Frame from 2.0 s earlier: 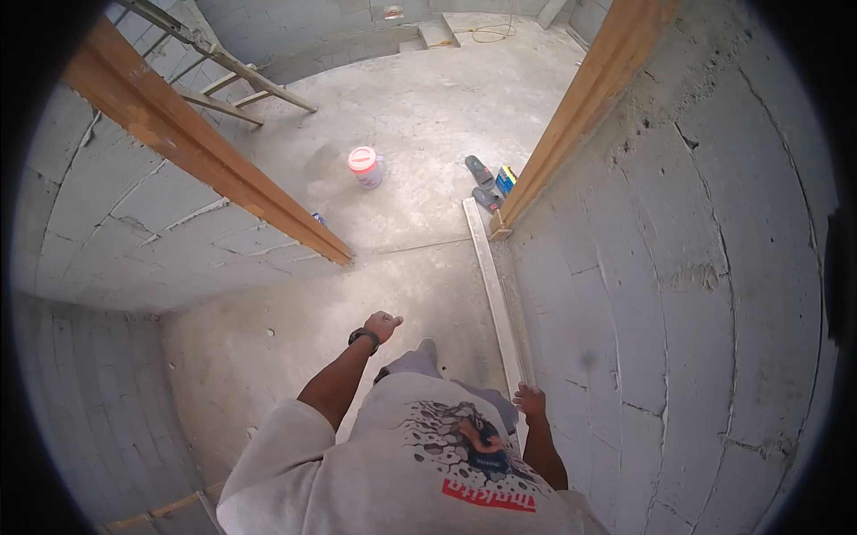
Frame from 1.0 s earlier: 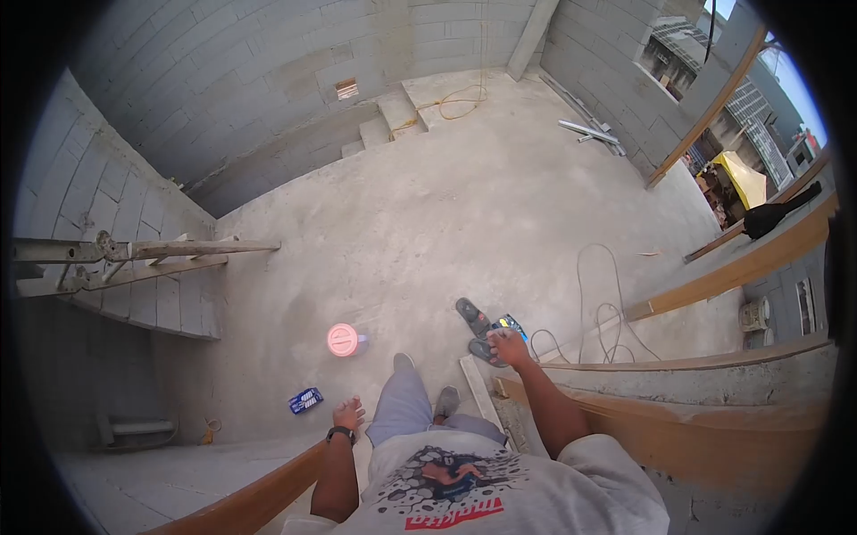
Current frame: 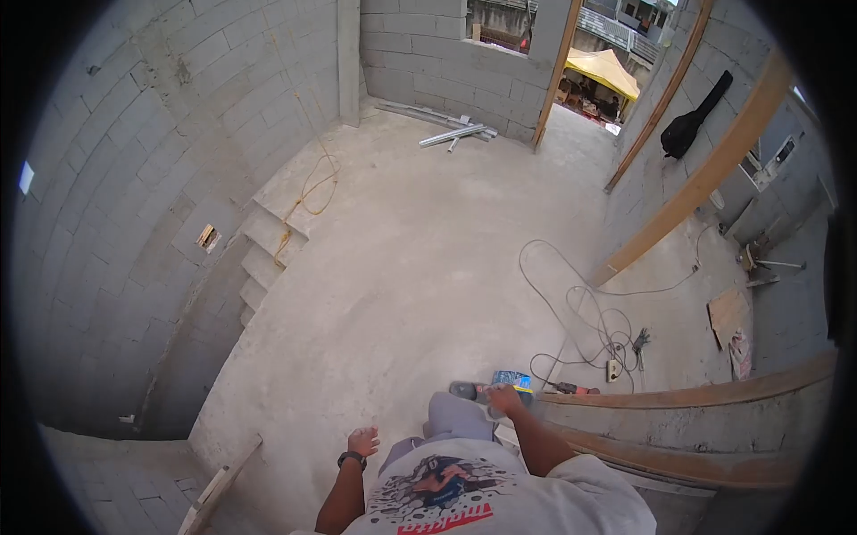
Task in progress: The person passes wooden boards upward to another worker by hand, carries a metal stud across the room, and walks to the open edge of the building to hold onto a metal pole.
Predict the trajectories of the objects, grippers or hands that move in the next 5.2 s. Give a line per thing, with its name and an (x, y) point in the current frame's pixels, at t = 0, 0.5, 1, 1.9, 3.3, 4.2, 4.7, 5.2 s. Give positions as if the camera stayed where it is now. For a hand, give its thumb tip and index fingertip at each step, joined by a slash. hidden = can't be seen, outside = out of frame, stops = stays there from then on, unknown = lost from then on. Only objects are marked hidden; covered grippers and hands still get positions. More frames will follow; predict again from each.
left hand: (374, 425)/(373, 428) (362, 339)/(360, 345) (354, 245)/(355, 251) (447, 103)/(449, 109) (556, 76)/(554, 82) (584, 85)/(580, 89) (584, 61)/(583, 64) (587, 54)/(586, 58)
right hand: (486, 394)/(491, 396) (474, 325)/(480, 330) (498, 273)/(494, 273) (519, 144)/(518, 150) (595, 117)/(593, 124) (625, 92)/(625, 96) (626, 79)/(626, 82) (619, 71)/(620, 73)

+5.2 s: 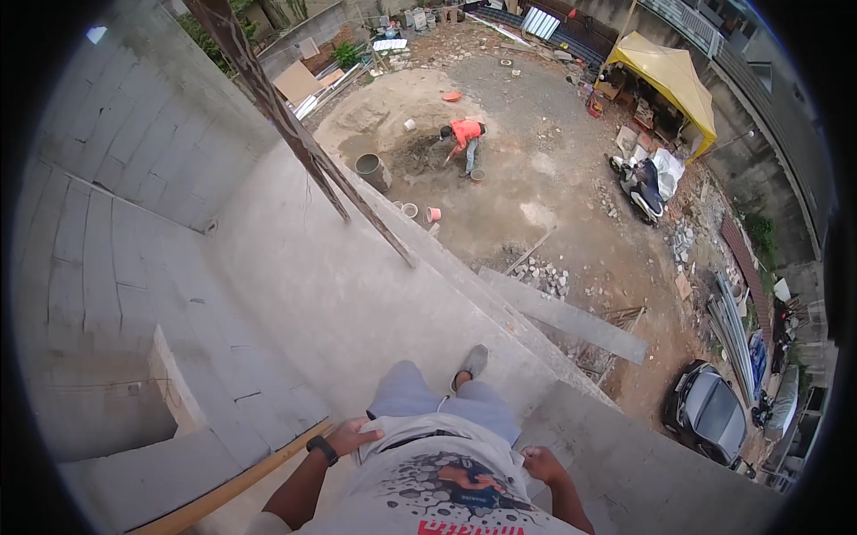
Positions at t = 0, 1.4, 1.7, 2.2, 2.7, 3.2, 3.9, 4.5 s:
left hand: (377, 428)/(376, 429) (402, 344)/(404, 348) (412, 333)/(414, 337) (406, 347)/(396, 351) (384, 384)/(389, 388) (346, 384)/(353, 386) (326, 348)/(337, 352) (326, 387)/(337, 394)
right hand: (521, 458)/(522, 464) (466, 376)/(469, 377) (499, 360)/(500, 365) (494, 367)/(495, 370) (524, 390)/(527, 399) (520, 361)/(523, 366) (484, 372)/(486, 383) (488, 417)/(481, 428)

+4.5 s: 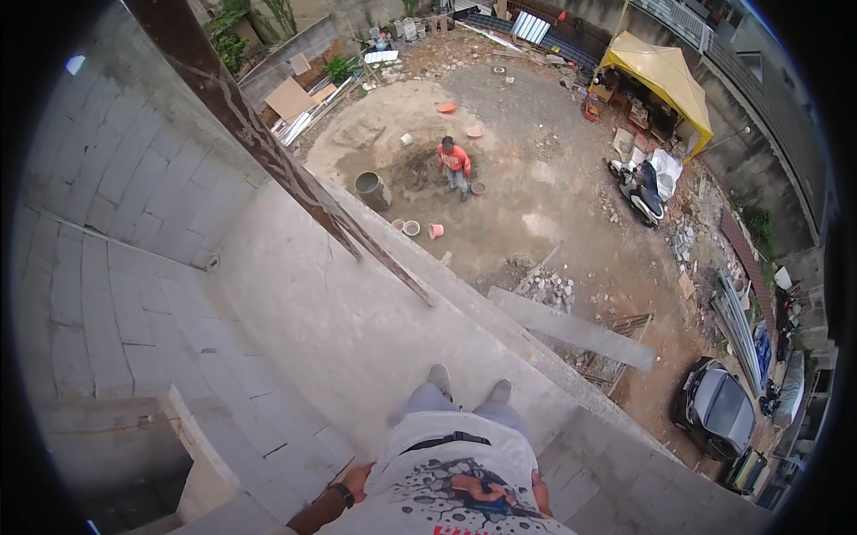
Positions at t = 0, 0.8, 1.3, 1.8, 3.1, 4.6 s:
left hand: (377, 463)/(387, 466) (415, 431)/(406, 432) (475, 460)/(473, 456) (484, 467)/(482, 466) (354, 401)/(354, 404) (302, 359)/(299, 351)
right hand: (532, 471)/(524, 478) (557, 449)/(554, 458) (572, 426)/(569, 441) (628, 249)/(610, 249) (452, 316)/(448, 312) (451, 397)/(463, 402)

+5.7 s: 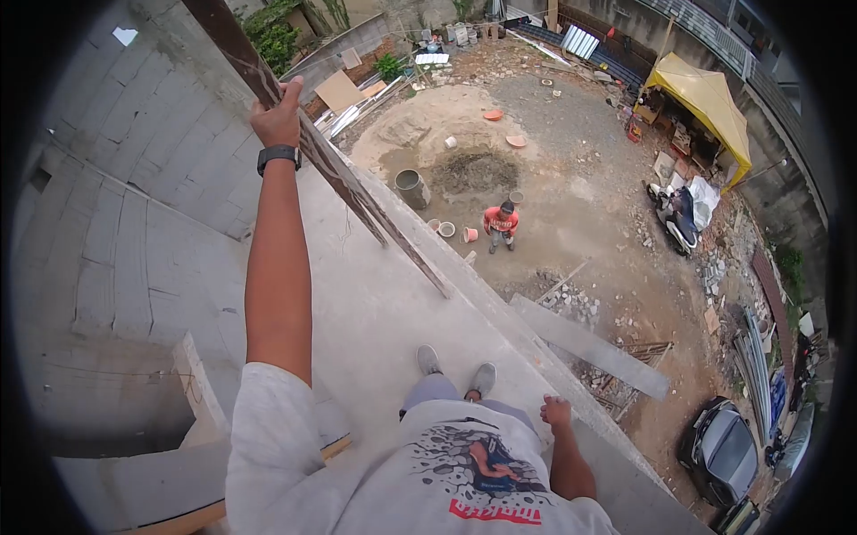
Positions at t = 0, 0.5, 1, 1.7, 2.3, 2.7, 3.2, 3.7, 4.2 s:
right hand: (546, 396)/(544, 402) (519, 352)/(520, 359) (524, 358)/(527, 366) (523, 360)/(525, 370) (524, 364)/(526, 375) (524, 359)/(527, 369) (518, 361)/(521, 372) (517, 368)/(521, 374) (520, 369)/(523, 374)

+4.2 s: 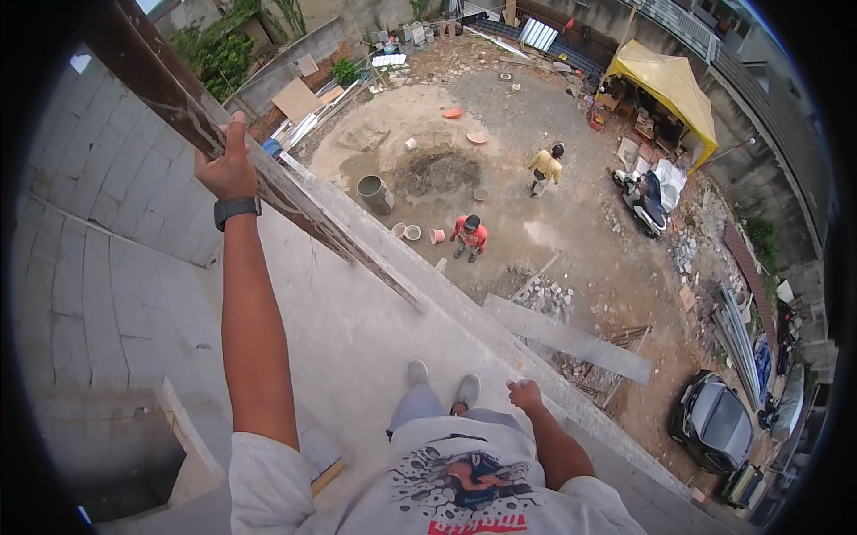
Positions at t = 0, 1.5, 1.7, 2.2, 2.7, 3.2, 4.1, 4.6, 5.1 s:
right hand: (507, 387)/(510, 391) (501, 378)/(506, 387) (502, 378)/(505, 389) (500, 381)/(506, 388) (502, 377)/(507, 386) (500, 381)/(505, 390) (501, 367)/(507, 374) (493, 359)/(496, 370) (504, 377)/(507, 386)

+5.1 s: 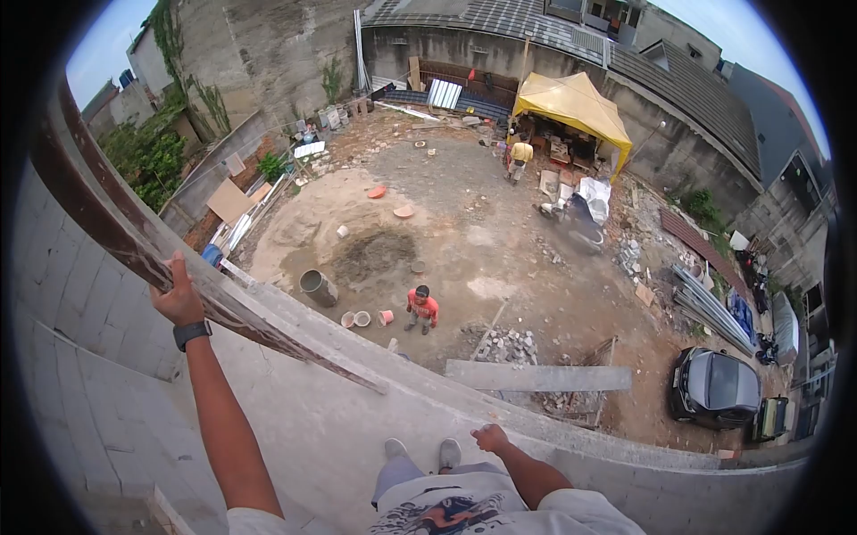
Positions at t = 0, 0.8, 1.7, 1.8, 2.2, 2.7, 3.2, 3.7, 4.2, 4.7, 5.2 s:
left hand: (176, 254)/(176, 262) (176, 255)/(176, 264) (213, 305)/(215, 301) (211, 304)/(216, 299) (213, 314)/(222, 310) (215, 306)/(218, 305) (213, 303)/(220, 301) (215, 305)/(220, 303) (215, 305)/(220, 304) (204, 312)/(217, 309) (207, 304)/(221, 299)
right hand: (470, 433)/(477, 440) (406, 394)/(412, 403) (149, 302)/(159, 277) (151, 303)/(160, 280) (157, 300)/(164, 283) (159, 301)/(163, 286) (162, 308)/(166, 285) (161, 303)/(165, 286) stops

